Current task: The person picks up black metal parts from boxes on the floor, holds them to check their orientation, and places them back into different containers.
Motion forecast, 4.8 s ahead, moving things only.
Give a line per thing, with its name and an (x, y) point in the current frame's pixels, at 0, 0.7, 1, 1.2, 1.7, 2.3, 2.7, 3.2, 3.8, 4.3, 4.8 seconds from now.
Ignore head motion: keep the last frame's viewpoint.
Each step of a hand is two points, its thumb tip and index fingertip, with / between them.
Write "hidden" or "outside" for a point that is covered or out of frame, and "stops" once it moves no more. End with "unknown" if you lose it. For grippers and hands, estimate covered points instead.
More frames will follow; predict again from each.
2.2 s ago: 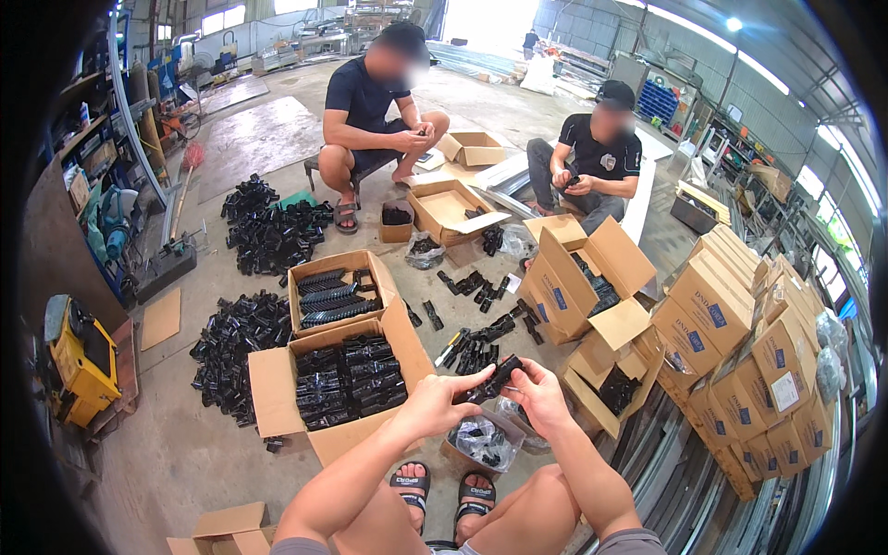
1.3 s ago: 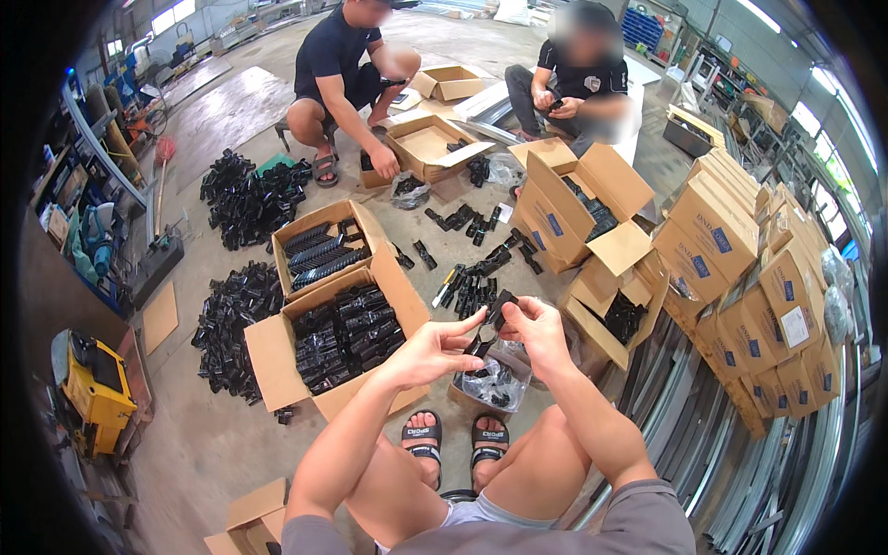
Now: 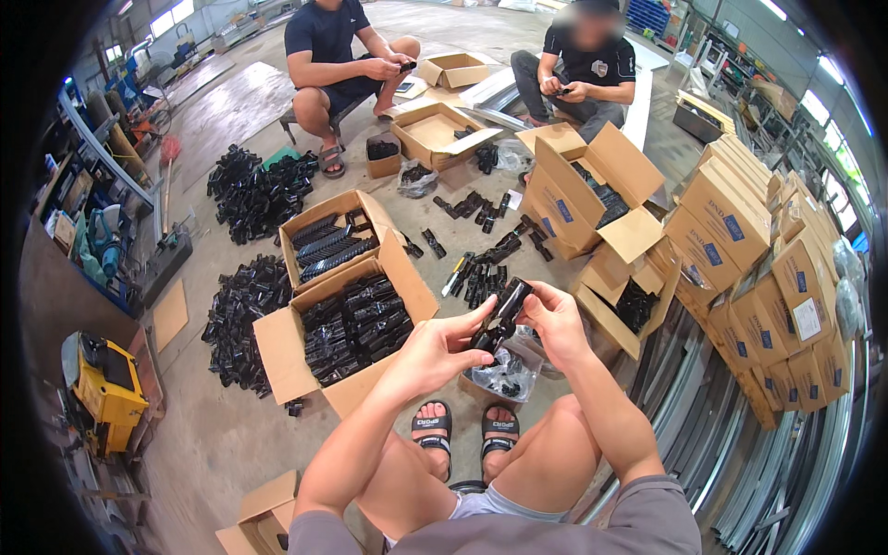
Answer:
black metal pipe joint: (501, 318) (500, 318) (499, 318) (504, 317) (476, 297) (463, 298) (474, 298) (481, 288) stops
left hand: (490, 361)/(493, 295) (489, 363)/(497, 298) (492, 362)/(497, 298) (498, 361)/(501, 296) (477, 346)/(465, 286) (465, 340)/(457, 286) (474, 341)/(466, 285) (480, 334)/(469, 276) stops
right hand: (528, 295)/(513, 287) (529, 295)/(516, 287) (520, 294)/(514, 288) (523, 294)/(515, 288) (519, 365)/(520, 365) (504, 389)/(506, 389) (511, 395)/(512, 392) (523, 295)/(522, 288) (498, 281)/(499, 272) (500, 284)/(499, 274) (503, 284)/(500, 281)

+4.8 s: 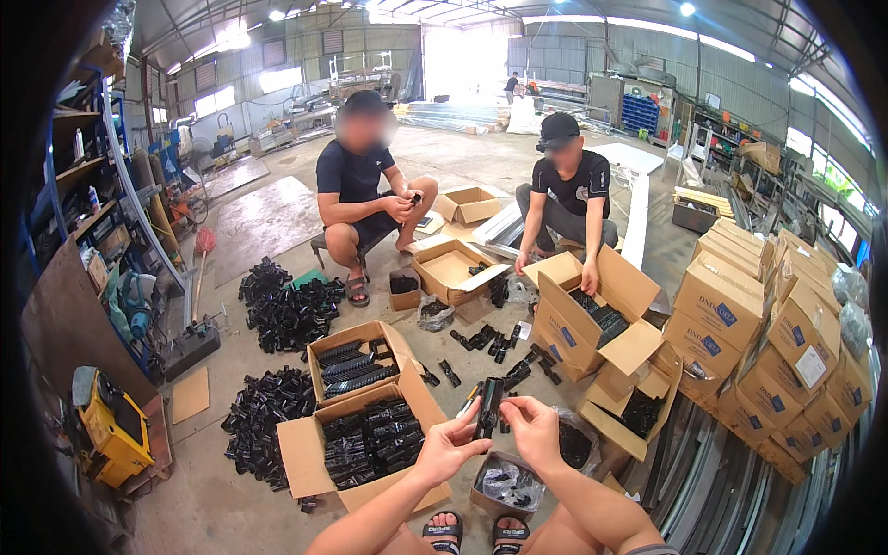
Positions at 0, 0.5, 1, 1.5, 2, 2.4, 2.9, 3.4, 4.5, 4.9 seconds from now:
black metal pipe joint: (488, 409) (489, 411) (486, 411) (488, 411) (490, 413) (484, 431) (485, 430) (460, 429) (485, 446) (490, 443)
right hand: (504, 405)/(503, 403) (507, 404)/(506, 411) (502, 411)/(502, 412) (506, 408)/(504, 409) (510, 405)/(507, 412) (500, 418)/(502, 414) (482, 439)/(492, 425) (479, 445)/(478, 420) (497, 426)/(495, 417) (507, 418)/(504, 412)

